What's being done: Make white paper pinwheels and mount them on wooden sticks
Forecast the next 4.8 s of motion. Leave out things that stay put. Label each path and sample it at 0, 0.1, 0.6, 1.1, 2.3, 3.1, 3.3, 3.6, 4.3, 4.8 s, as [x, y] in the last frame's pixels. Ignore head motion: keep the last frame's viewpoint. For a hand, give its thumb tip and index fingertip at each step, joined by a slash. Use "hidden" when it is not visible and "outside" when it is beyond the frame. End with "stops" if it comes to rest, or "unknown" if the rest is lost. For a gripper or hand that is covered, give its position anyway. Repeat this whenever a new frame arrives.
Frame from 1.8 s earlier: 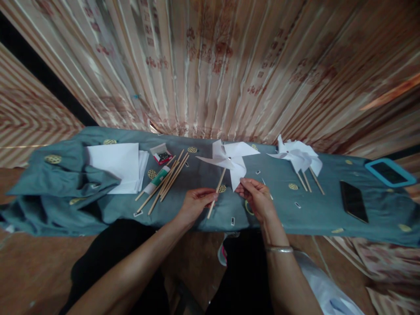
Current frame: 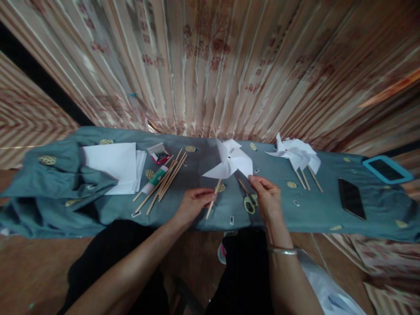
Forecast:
right hand: [249, 177]/[249, 178] [245, 179]/[245, 180] [227, 185]/[227, 192] [225, 185]/[222, 193] [241, 179]/[241, 175] [237, 180]/[237, 176] [238, 178]/[237, 178] [231, 180]/[230, 183] [217, 189]/[216, 190] [227, 187]/[225, 191]

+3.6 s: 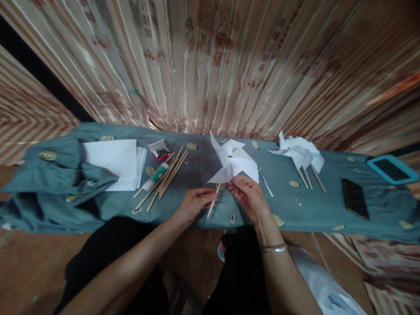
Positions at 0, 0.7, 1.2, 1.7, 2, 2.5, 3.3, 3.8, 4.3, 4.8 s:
white paper pinwheel on a wooden stick: [230, 160] [230, 159] [229, 158] [228, 159] [228, 159] [227, 159] [228, 158] [220, 148] [245, 148] [295, 147]
left hand: [222, 195]/[218, 194] [222, 194]/[219, 193] [221, 193]/[218, 191] [220, 193]/[217, 192] [220, 194]/[217, 193] [221, 193]/[217, 191] [221, 193]/[219, 192] [223, 188]/[219, 186] [226, 192]/[223, 185] [228, 195]/[225, 189]
right hand: [233, 178]/[232, 181] [219, 187]/[217, 188] [228, 185]/[226, 188] [254, 174]/[247, 180] [248, 177]/[245, 180] [233, 182]/[229, 188] [214, 192]/[217, 202] [212, 198]/[214, 203] [238, 194]/[239, 200] [291, 177]/[292, 185]

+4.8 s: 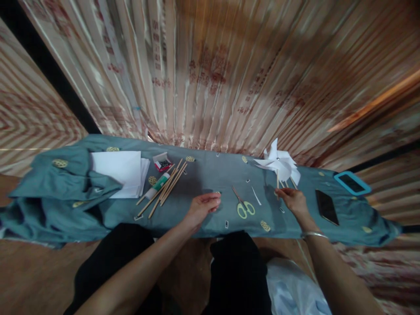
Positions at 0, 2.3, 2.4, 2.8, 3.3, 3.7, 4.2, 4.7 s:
white paper pinwheel on a wooden stick: [276, 163] [267, 167] stops
square white paper sheet: [121, 172] [121, 172] [121, 172] [120, 173] [116, 171] [110, 171] [184, 133] [226, 161]
left hand: [225, 201]/[221, 196] [208, 218]/[207, 222] [214, 230]/[211, 233] [215, 238]/[213, 241] unknown
right hand: [275, 188]/[277, 195] [129, 223]/[132, 226] [127, 194]/[132, 199] [138, 191]/[134, 186] [135, 189]/[138, 191] [127, 175]/[132, 179] [207, 137]/[212, 141] [239, 181]/[239, 181]

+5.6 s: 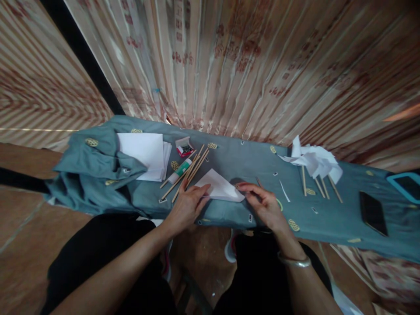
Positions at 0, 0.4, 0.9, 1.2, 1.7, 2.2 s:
square white paper sheet: [218, 187] [226, 189] [224, 190] [219, 191] [224, 193] [224, 190]
left hand: [207, 197]/[211, 188] [211, 199]/[215, 185] [213, 214]/[226, 201] [218, 225]/[224, 205] [207, 205]/[216, 200] [207, 198]/[212, 187]
right hand: [242, 196]/[237, 192] [244, 197]/[241, 199] [237, 191]/[234, 191] [234, 191]/[231, 189] [242, 209]/[238, 207] [236, 191]/[234, 193]

